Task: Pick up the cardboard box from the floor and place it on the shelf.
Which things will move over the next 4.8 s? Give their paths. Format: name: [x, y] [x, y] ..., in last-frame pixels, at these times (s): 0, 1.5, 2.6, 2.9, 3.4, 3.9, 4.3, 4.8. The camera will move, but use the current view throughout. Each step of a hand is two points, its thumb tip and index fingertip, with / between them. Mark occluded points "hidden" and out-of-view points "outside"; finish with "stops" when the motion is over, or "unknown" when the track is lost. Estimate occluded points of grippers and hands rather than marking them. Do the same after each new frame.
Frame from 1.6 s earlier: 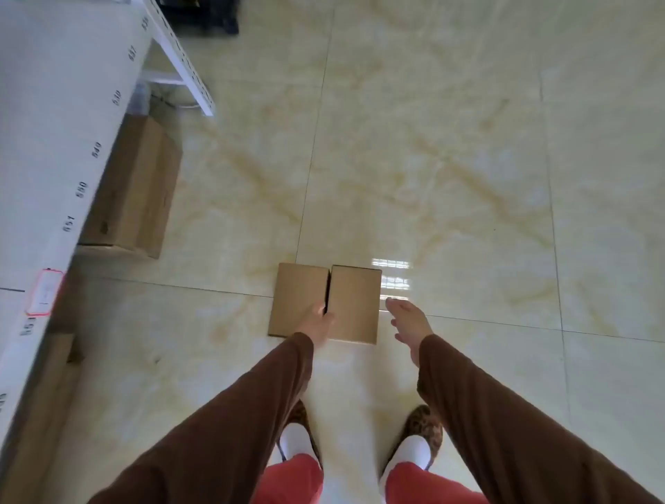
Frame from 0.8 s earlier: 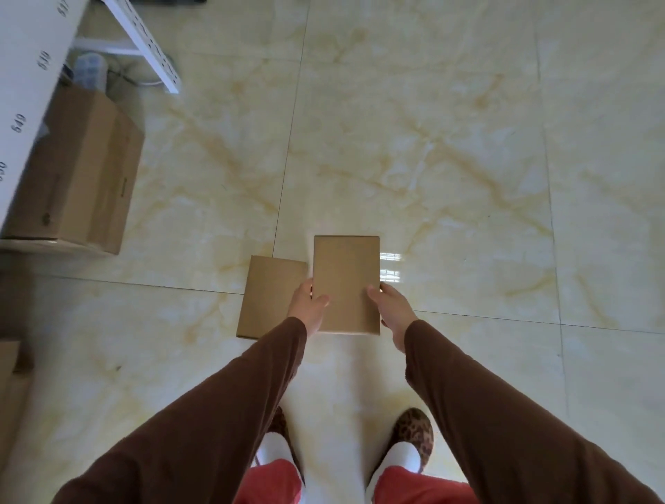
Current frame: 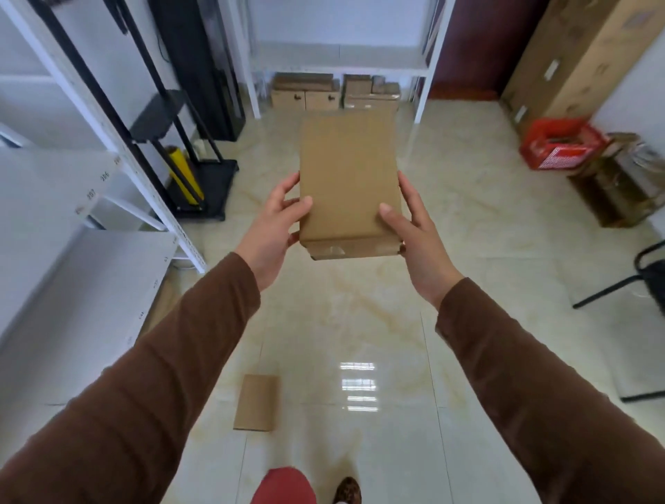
small cardboard box with shipping label: [349, 182] [365, 22] outside outside outside outside outside outside
left hand: [311, 200]/[307, 173] [347, 46]/[361, 5] outside outside outside outside outside outside
right hand: [378, 206]/[394, 172] [404, 5]/[383, 36] outside outside outside outside outside outside

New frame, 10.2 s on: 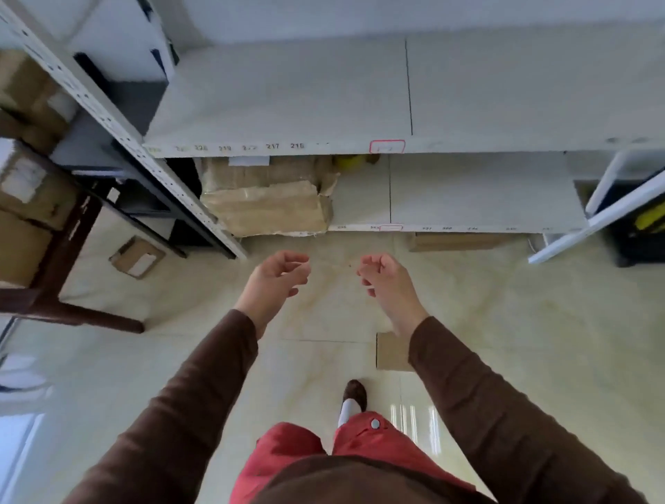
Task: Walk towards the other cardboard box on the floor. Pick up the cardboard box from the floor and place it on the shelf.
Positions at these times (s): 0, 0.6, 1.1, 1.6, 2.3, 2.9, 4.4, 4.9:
small cardboard box with shipping label: [393, 351] [393, 351] [393, 351] [393, 351] [399, 350] [438, 348] outside outside
left hand: [307, 268]/[308, 262] [397, 230]/[403, 230] [399, 286]/[402, 287] [385, 324]/[387, 323] [391, 340]/[395, 336] [424, 333]/[433, 327] outside outside
right hand: [362, 269]/[358, 265] [435, 260]/[437, 256] [423, 327]/[426, 328] [396, 358]/[402, 364] [391, 358]/[394, 358] [428, 365]/[439, 372] outside unknown

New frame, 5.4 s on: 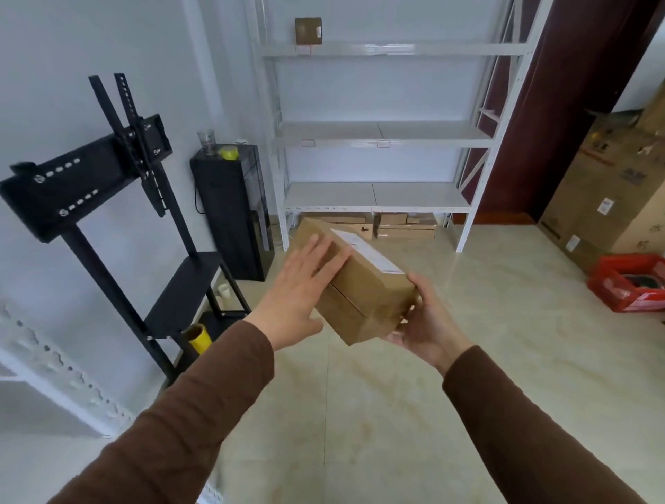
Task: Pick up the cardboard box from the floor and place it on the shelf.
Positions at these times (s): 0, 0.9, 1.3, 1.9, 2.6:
small cardboard box with shipping label: [353, 281] [344, 142] [344, 124] [328, 113] [316, 115]
left hand: [323, 316]/[349, 246] [334, 157]/[323, 148] [338, 133]/[330, 130] [319, 115]/[316, 115] [309, 114]/[306, 117]
right hand: [404, 273]/[387, 282] [354, 156]/[364, 153] [355, 133]/[362, 132] [337, 115]/[339, 118] [326, 116]/[326, 118]

